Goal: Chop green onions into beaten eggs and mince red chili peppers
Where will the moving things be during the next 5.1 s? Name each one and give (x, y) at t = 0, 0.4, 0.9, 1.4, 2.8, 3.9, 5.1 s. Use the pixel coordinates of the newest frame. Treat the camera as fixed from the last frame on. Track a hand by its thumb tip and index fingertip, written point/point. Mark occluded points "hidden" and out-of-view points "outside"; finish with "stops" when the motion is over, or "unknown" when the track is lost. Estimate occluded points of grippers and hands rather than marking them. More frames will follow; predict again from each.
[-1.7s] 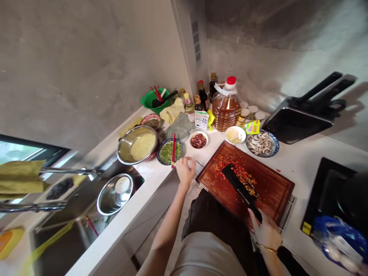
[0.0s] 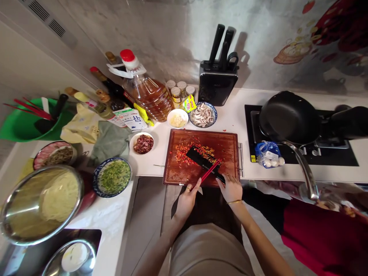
black cleaver: (204, 162) (207, 165) (217, 161) (216, 161) hidden (203, 155) (191, 156)
pair of red chopsticks: (206, 175) (193, 169) (185, 170) (206, 178) (180, 170) (166, 163) (157, 179)
minced red chili peppers: (195, 153) (195, 153) (195, 153) (195, 153) (195, 153) (184, 157) (174, 163)
left hand: (192, 192)/(200, 179) (183, 185)/(188, 173) (179, 185)/(182, 172) (190, 195)/(197, 184) (175, 183)/(177, 172) (161, 183)/(160, 172) (162, 199)/(155, 191)
right hand: (219, 178)/(222, 175) (222, 181)/(226, 177) (229, 181)/(225, 186) (223, 174)/(219, 181) unknown

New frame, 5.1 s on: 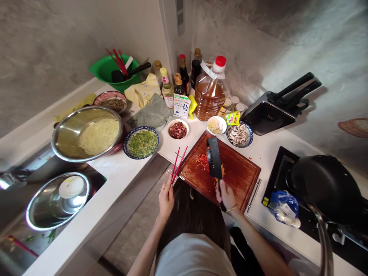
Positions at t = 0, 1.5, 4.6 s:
black cleaver: (215, 164) (225, 173) (235, 177)
pair of red chopsticks: (177, 166) (195, 151) (201, 158)
minced red chili peppers: (207, 163) (216, 169) (217, 170)
left hand: (172, 187)/(170, 176) (185, 164)/(188, 155) (240, 254)/(241, 259)
right hand: (221, 181)/(217, 187) (222, 193)/(223, 195) (269, 247)/(258, 237)

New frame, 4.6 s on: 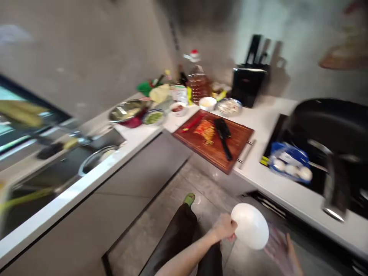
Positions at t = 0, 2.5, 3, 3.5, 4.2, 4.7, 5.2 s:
small white bowl: (250, 225) hidden (67, 156) (79, 135) (74, 138) (107, 133) (169, 112)

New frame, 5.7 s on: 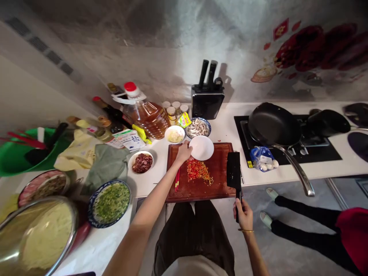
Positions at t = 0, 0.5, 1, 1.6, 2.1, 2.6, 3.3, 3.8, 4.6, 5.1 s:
black cleaver: (235, 177) (221, 197) (204, 184) (204, 185) (219, 185) (236, 171) (242, 176) (227, 179) (210, 164) (204, 163)
pair of red chopsticks: (178, 176) (178, 176) (178, 176) (173, 164) (200, 183) (218, 172) (209, 157) (182, 166) (175, 167) (164, 171)
small white bowl: (201, 148) (222, 151) stops
left hand: (191, 147)/(191, 143) (216, 144)/(215, 146) (179, 176)/(173, 176) (170, 180)/(169, 180) (181, 195)/(188, 184) (200, 180)/(209, 172) (196, 168)/(201, 158) (174, 183)/(174, 173) (171, 187)/(169, 177) (161, 191)/(160, 182)
right hand: (237, 200)/(235, 204) (220, 222)/(215, 221) (202, 205)/(199, 206) (206, 208)/(201, 208) (227, 211)/(219, 212) (248, 189)/(242, 195) (258, 193)/(254, 203) (241, 204)/(241, 198) (214, 184)/(219, 177) (220, 182)/(219, 174)

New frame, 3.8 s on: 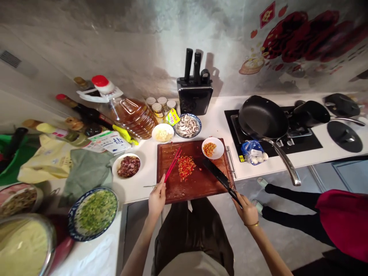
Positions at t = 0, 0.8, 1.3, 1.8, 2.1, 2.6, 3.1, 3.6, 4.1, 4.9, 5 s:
black cleaver: (219, 176) (201, 162) (196, 161) (212, 185) (209, 190) (191, 184) (190, 187) (223, 174) (227, 169) (215, 175) (211, 174)
pair of red chopsticks: (171, 166) (150, 175) (131, 184) (147, 179) (156, 181) (160, 183) (151, 185) (200, 177) (204, 152) (160, 170) (157, 170)
left hand: (164, 186)/(163, 175) (161, 189)/(159, 179) (150, 195)/(149, 185) (158, 195)/(156, 183) (158, 194)/(158, 184) (158, 199)/(161, 188) (153, 203)/(156, 190) (184, 185)/(193, 176) (190, 165)/(197, 157) (159, 189)/(158, 182) (158, 191)/(157, 183)
right hand: (233, 199)/(233, 192) (206, 182)/(211, 174) (212, 179)/(211, 171) (218, 212)/(217, 213) (208, 216)/(205, 215) (188, 207)/(186, 207) (193, 215)/(189, 213) (233, 194)/(227, 197) (243, 184)/(238, 190) (223, 199)/(224, 191) (218, 200)/(220, 192)

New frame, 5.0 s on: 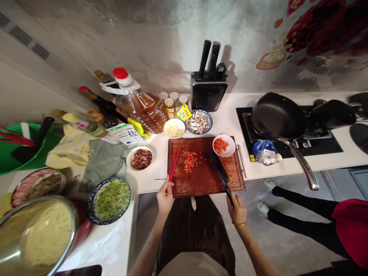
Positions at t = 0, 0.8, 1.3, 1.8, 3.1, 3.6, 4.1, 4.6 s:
black cleaver: (221, 171) (199, 165) (222, 179) (204, 182) (203, 181) (234, 165) (242, 163) (216, 175)
pair of red chopsticks: (174, 163) (165, 170) (169, 173) (170, 177) (184, 180) (216, 173) (216, 153) (181, 159)
minced red chili peppers: (190, 160) (187, 167) (190, 167) (191, 167) (201, 167) (227, 151) (221, 145) (221, 145)
left hand: (170, 184)/(168, 176) (162, 191)/(162, 183) (164, 193)/(165, 185) (162, 197)/(163, 186) (167, 205)/(171, 193) (198, 184)/(205, 175) (200, 164)/(208, 155) (174, 177)/(174, 167)
right hand: (228, 198)/(229, 190) (218, 177)/(215, 170) (229, 206)/(226, 209) (205, 207)/(202, 211) (206, 211)/(201, 207) (247, 187)/(239, 188) (260, 182)/(256, 190) (234, 201)/(232, 192)

